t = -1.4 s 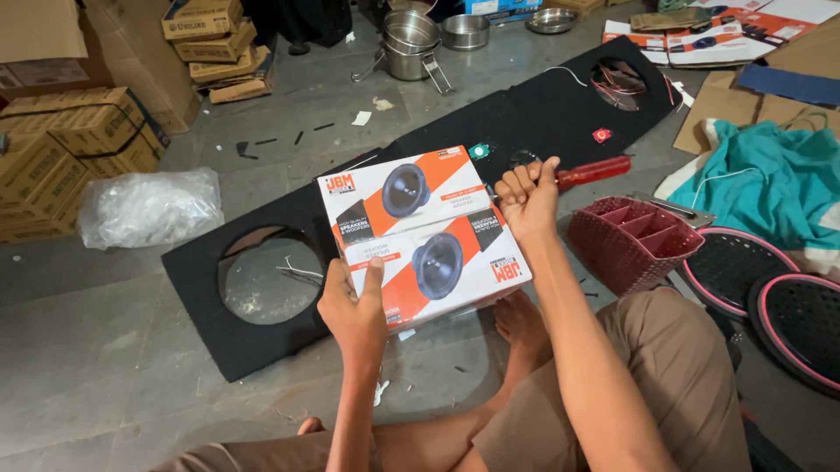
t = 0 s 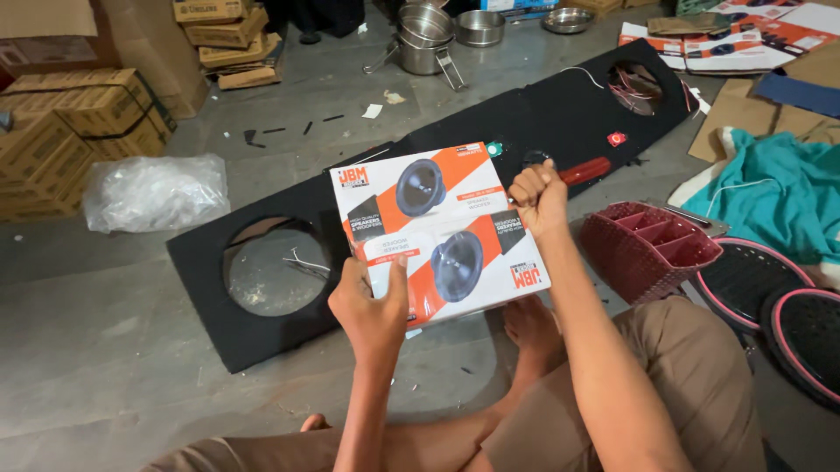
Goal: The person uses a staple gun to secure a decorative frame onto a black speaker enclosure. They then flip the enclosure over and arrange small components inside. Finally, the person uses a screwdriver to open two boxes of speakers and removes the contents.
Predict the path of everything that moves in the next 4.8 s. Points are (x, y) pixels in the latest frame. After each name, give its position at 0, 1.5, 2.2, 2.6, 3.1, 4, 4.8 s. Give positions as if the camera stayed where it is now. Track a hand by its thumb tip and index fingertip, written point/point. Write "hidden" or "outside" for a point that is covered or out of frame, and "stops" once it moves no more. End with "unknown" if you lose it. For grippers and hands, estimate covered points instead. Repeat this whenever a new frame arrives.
red-handled screwdriver: (562, 178) (669, 151) (603, 135) (582, 139) (583, 123) (608, 123) (509, 214)
orange and white speaker box: (437, 236) (443, 229) (438, 221) (443, 221) (440, 221) (447, 239) (446, 255)
right hand: (547, 156)/(546, 183) (652, 128)/(619, 165) (573, 124)/(561, 165) (599, 123)/(583, 140) (588, 137)/(569, 126) (597, 123)/(568, 143) (499, 219)/(519, 213)

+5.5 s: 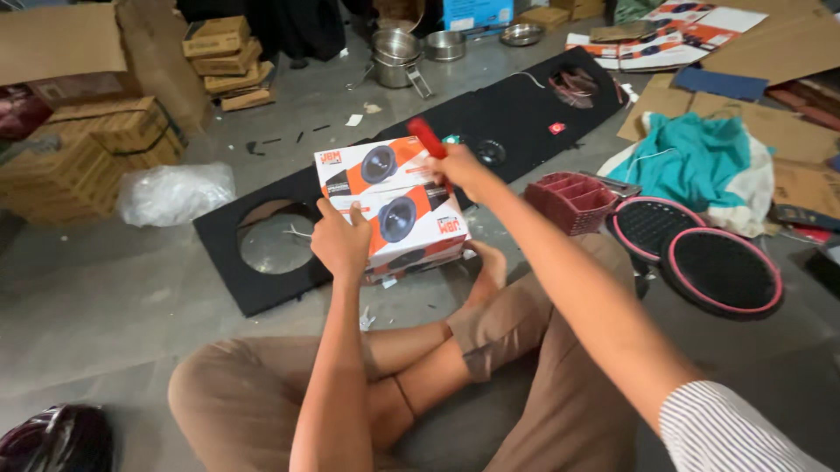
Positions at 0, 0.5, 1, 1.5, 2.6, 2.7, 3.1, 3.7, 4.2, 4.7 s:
red-handled screwdriver: (434, 151) (520, 97) (483, 140) (475, 138) (478, 141) (486, 144) (481, 153) (432, 159) (446, 164) (454, 166)
orange and white speaker box: (391, 199) (394, 201) (393, 199) (390, 206) (386, 208) (390, 205) (387, 202) (383, 213) (383, 203) (396, 216)
left hand: (357, 206)/(332, 212) (343, 207)/(333, 213) (339, 207)/(331, 216) (335, 202)/(325, 210) (336, 209)/(324, 210) (345, 210)/(327, 195) (462, 216)/(425, 190) (457, 214)/(420, 183) (472, 242)/(458, 235) (479, 279)/(462, 280)
right hand: (425, 163)/(425, 159) (500, 112)/(533, 69) (474, 136)/(483, 115) (462, 137)/(468, 113) (458, 149)/(470, 124) (464, 149)/(478, 127) (464, 162)/(473, 151) (417, 180)/(440, 170) (423, 171)/(443, 181) (424, 167)/(448, 178)

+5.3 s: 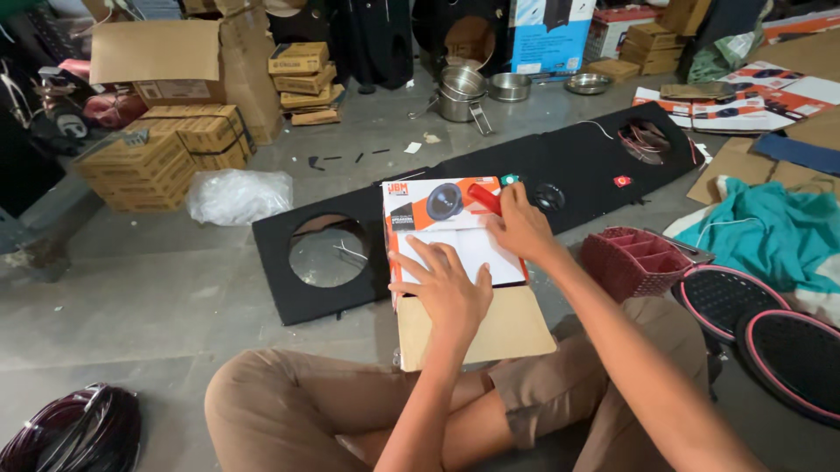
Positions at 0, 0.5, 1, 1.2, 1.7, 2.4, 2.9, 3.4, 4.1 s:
red-handled screwdriver: (496, 205) (481, 215) (492, 188) (490, 182) (475, 106) (478, 156) (489, 246) (502, 262) (517, 271)
orange and white speaker box: (454, 243) (454, 242) (451, 243) (452, 244) (458, 234) (456, 234) (447, 226) (452, 229) (464, 232)
left hand: (484, 266)/(433, 242) (486, 266)/(435, 240) (488, 267)/(436, 241) (487, 267)/(438, 241) (489, 264)/(446, 244) (488, 266)/(446, 246) (482, 269)/(448, 245) (470, 266)/(446, 248) (464, 251)/(436, 236)
right hand: (484, 223)/(506, 194) (475, 226)/(490, 203) (479, 197)/(496, 187) (481, 191)/(497, 180) (460, 111)/(469, 81) (466, 163)/(466, 150) (489, 253)/(485, 230) (500, 268)/(503, 234) (489, 275)/(507, 236)

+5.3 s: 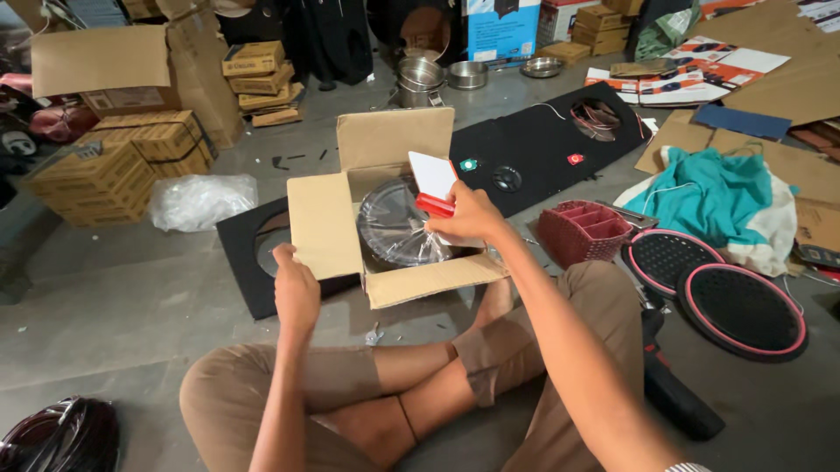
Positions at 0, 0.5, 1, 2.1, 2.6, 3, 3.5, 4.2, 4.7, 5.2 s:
red-handled screwdriver: (453, 212) (442, 219) (498, 191) (536, 228) (541, 225) (537, 223) (536, 220) (500, 174) (680, 62) (490, 234)
orange and white speaker box: (400, 216) (393, 223) (401, 221) (414, 225) (411, 238) (407, 253) (411, 268) (416, 232) hidden hidden
orange and white speaker box: hidden hidden hidden hidden hidden hidden hidden hidden (425, 220) (416, 205)
plastic-wrapped speaker: (400, 226) (400, 226) (400, 226) (420, 230) (414, 243) (416, 250) (405, 266) (343, 276) (294, 234) (330, 272)
left hand: (297, 260)/(291, 248) (296, 274)/(289, 266) (304, 277)/(300, 270) (398, 201)/(375, 190) (385, 208)/(367, 208) (393, 218)/(372, 207) (376, 232)/(354, 231) (280, 230)/(268, 249) (226, 200)/(214, 219) (277, 271)/(270, 285)
right hand: (430, 229)/(452, 201) (421, 229)/(446, 199) (474, 197)/(475, 190) (524, 213)/(518, 219) (523, 216)/(519, 218) (519, 216)/(519, 218) (517, 216)/(513, 219) (483, 183)/(482, 182) (690, 50)/(702, 47) (461, 224)/(473, 233)

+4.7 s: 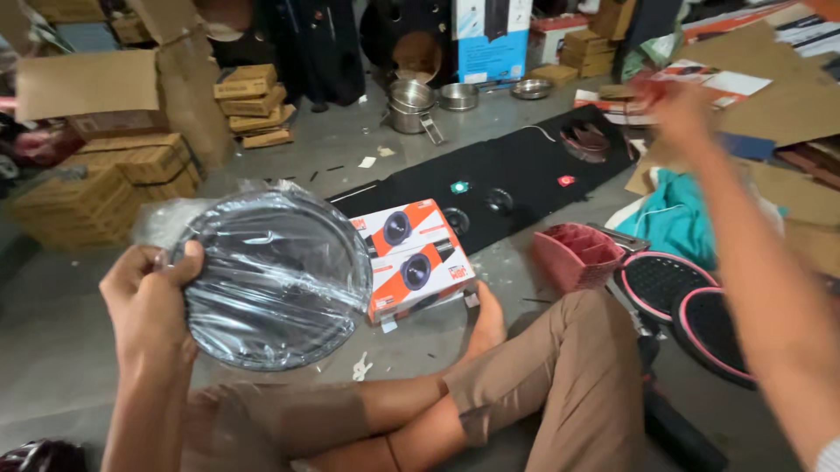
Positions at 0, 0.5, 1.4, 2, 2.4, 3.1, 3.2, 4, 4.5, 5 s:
red-handled screwdriver: (660, 96) (481, 265) (476, 276) (478, 277) (475, 279) (483, 263) (485, 254) (530, 230) (480, 230) (482, 235)
orange and white speaker box: (409, 260) (402, 243) (400, 259) (400, 266) (393, 271) (409, 260) (413, 256) (465, 253) (439, 250) (438, 254)
plastic-wrapped speaker: (273, 279) (317, 310) (315, 332) (322, 337) (317, 346) (325, 341) (324, 338) (366, 303) (359, 304) (357, 311)
left hand: (201, 247)/(188, 267) (261, 310)/(254, 324) (263, 335)/(258, 348) (285, 340)/(249, 358) (297, 349)/(265, 372) (283, 352)/(266, 370) (281, 353)/(275, 364) (328, 324)/(335, 329) (326, 331)/(311, 336) (360, 329)/(362, 340)
right hand: (670, 84)/(681, 81) (451, 254)/(465, 263) (454, 261)/(464, 273) (453, 271)/(457, 277) (455, 262)/(458, 273) (454, 252)/(461, 260) (457, 246)/(463, 246) (493, 232)/(527, 234) (466, 226)/(490, 224) (466, 227)/(488, 228)

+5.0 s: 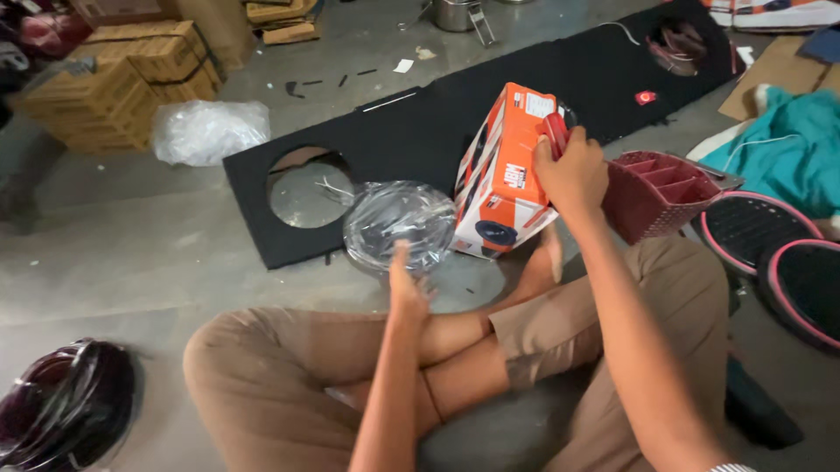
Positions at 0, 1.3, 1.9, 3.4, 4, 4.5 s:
red-handled screwdriver: (559, 151) (619, 134) (553, 178) (552, 150) (551, 181) (561, 181)
orange and white speaker box: (509, 170) (526, 186) (568, 122) stops
plastic-wrapped speaker: (399, 227) (406, 227) (406, 188) (456, 223) (486, 254) (470, 262)
left hand: (403, 247)/(402, 257) (404, 254)/(393, 249) (388, 250)/(390, 239) (460, 236)/(481, 247) (470, 237)/(499, 257) (422, 218)/(462, 233)
right hand: (542, 139)/(567, 142) (604, 123)/(621, 122) (529, 159)/(541, 134) (494, 204)/(514, 64) (506, 222)/(487, 160) (525, 231)/(509, 182)

